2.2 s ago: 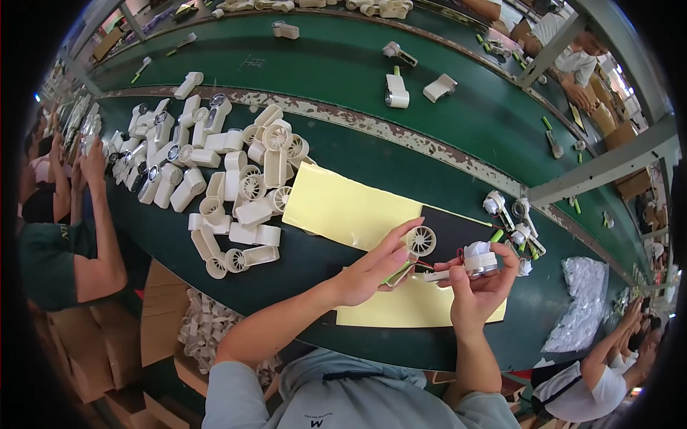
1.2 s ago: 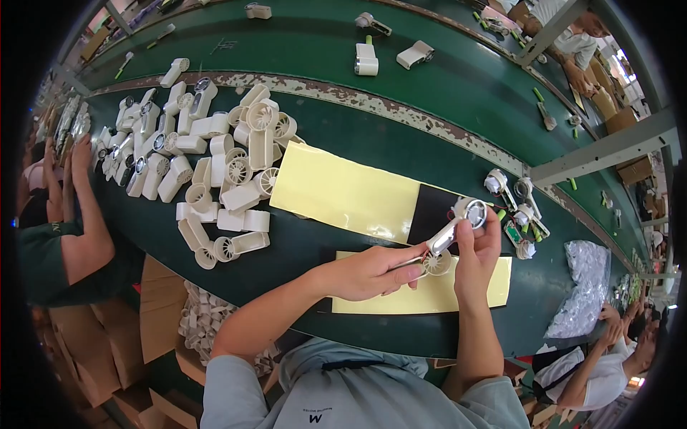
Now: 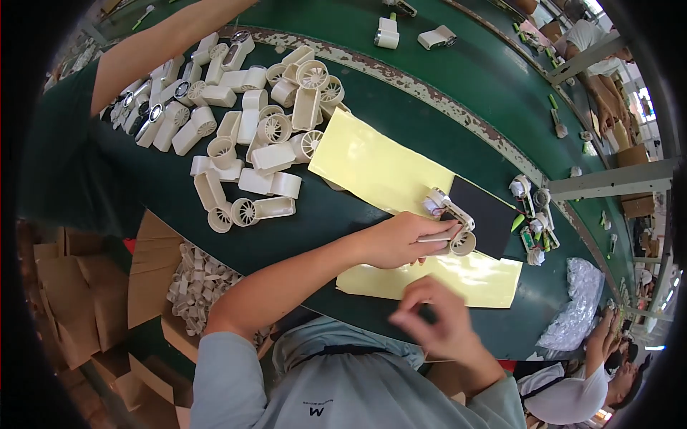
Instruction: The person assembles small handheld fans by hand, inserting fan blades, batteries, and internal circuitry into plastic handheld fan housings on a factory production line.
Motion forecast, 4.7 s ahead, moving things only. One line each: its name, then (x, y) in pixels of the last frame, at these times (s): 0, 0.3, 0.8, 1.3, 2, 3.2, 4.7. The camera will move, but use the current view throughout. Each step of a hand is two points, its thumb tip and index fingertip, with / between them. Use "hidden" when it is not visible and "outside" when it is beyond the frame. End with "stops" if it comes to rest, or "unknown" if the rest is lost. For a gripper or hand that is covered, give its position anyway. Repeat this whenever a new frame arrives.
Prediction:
white fan housing shell with round grille: (449, 245) (447, 232) (449, 236) (433, 234) (446, 238) stops
fan front assembly with motor and green battery: (448, 208) (444, 194) (446, 196) (446, 196) (447, 198) (451, 230) (446, 221)
small black foam pad: (426, 313) (427, 281) (445, 281) (431, 242) (432, 239) (437, 241) hidden
left hand: (446, 244)/(462, 223) (440, 237)/(456, 217) (434, 242)/(453, 222) (419, 245)/(456, 224) (428, 243)/(458, 227) (459, 257)/(449, 244) (452, 238)/(446, 208)
right hand: (395, 315)/(405, 306) (435, 284)/(443, 273) (451, 289)/(457, 272) (444, 252)/(449, 237) (493, 231)/(493, 218) (463, 246)/(465, 228) (471, 215)/(464, 208)

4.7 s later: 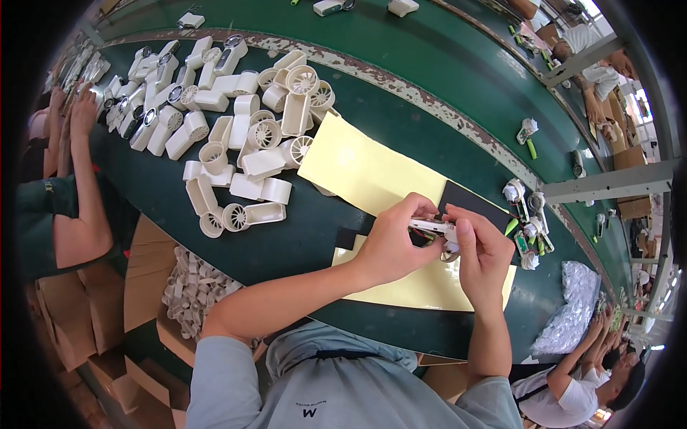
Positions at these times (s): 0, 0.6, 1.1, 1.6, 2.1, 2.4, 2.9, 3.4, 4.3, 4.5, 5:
white fan housing shell with round grille: (440, 245) (441, 244) (439, 241) (435, 241) (433, 239) (432, 240) (431, 241) (434, 243) (432, 244) (443, 246) (436, 261)
fan front assembly with motor and green battery: (436, 226) (436, 225) (434, 226) (431, 221) (437, 227) (437, 227) (438, 229) (442, 230) (440, 236) (442, 263) (446, 272)
left hand: (442, 243)/(436, 214) (436, 236)/(438, 209) (440, 245)/(446, 224) (434, 237)/(439, 221) (444, 249)/(443, 220) (441, 254)/(441, 216) (441, 254)/(443, 213) (445, 258)/(447, 216) (436, 258)/(445, 226) (442, 268)/(453, 226) (436, 281)/(435, 253)
right hand: (461, 220)/(453, 213) (464, 220)/(458, 216) (462, 227)/(460, 218) (463, 229)/(457, 220) (471, 226)/(459, 219) (464, 232)/(458, 221) (471, 237)/(460, 226) (477, 242)/(465, 227) (464, 243)/(460, 223) (479, 235)/(457, 227) (476, 236)/(449, 243)

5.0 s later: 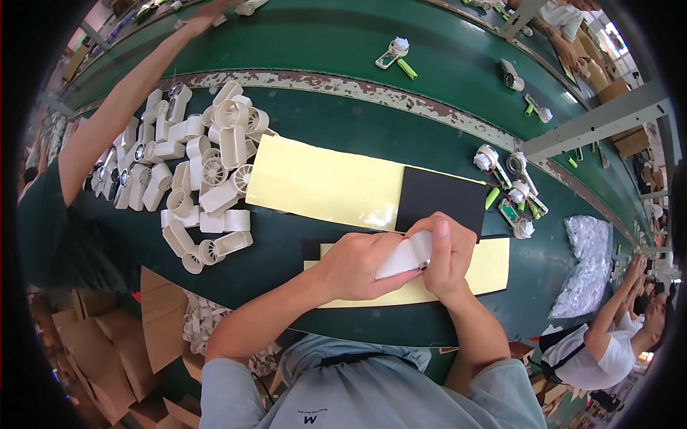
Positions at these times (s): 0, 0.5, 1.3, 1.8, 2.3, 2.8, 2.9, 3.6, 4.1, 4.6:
white fan housing shell with round grille: (406, 256) (403, 262) (412, 278) (411, 271) (411, 270) (426, 260) (425, 256) (403, 252) (398, 47) (393, 36)
fan front assembly with motor and green battery: (420, 265) (410, 249) (427, 259) (419, 249) (418, 248) (426, 265) (426, 261) (404, 245) (402, 55) (400, 44)
fan front assembly with motor and green battery: (538, 109) (538, 109) (538, 109) (538, 109) (538, 109) (538, 109) (538, 109) (538, 109) (538, 109) (489, 68)
left hand: (413, 276)/(406, 247) (397, 222)/(392, 271) (413, 292)/(419, 254) (408, 279)/(405, 244) (405, 280)/(405, 246) (399, 263)/(408, 264) (398, 263)/(407, 262) (385, 231)/(398, 222) (365, 200)/(364, 165) (258, 138)/(222, 122)
right hand: (439, 222)/(416, 234) (448, 251)/(427, 237) (455, 258)/(431, 249) (466, 264)/(436, 242) (468, 264)/(440, 241) (461, 267)/(426, 226) (439, 263)/(419, 221) (403, 263)/(400, 226) (427, 64)/(442, 52) (473, 85)/(484, 70)

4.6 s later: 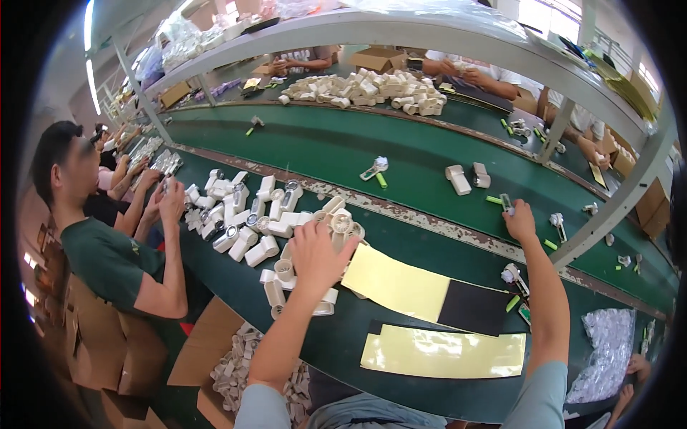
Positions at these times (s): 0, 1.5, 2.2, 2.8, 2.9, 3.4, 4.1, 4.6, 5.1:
white fan housing shell with round grille: (339, 232) (439, 317) (434, 316) (432, 325) (434, 302) (432, 291) (433, 293) (427, 297) (434, 311)
fan front assembly with motor and green battery: (507, 205) (460, 302) (451, 296) (448, 295) (429, 280) (416, 265) (415, 266) (421, 267) (424, 283)
small black foam pad: (376, 327) hidden hidden hidden hidden (382, 330) (408, 357) (410, 357) (419, 316)
left hand: (354, 242)/(330, 224) (438, 324)/(450, 300) (432, 315)/(445, 308) (429, 324)/(443, 312) (431, 304)/(443, 293) (432, 292)/(441, 280) (432, 294)/(442, 282) (427, 299)/(440, 290) (417, 323)/(445, 299)
right hand: (508, 212)/(517, 199) (479, 322)/(471, 320) (464, 314)/(471, 301) (470, 312)/(479, 289) (472, 317)/(480, 299) (374, 336)/(387, 326) (414, 360)/(417, 355) (420, 366)/(415, 353) (433, 322)/(433, 309)

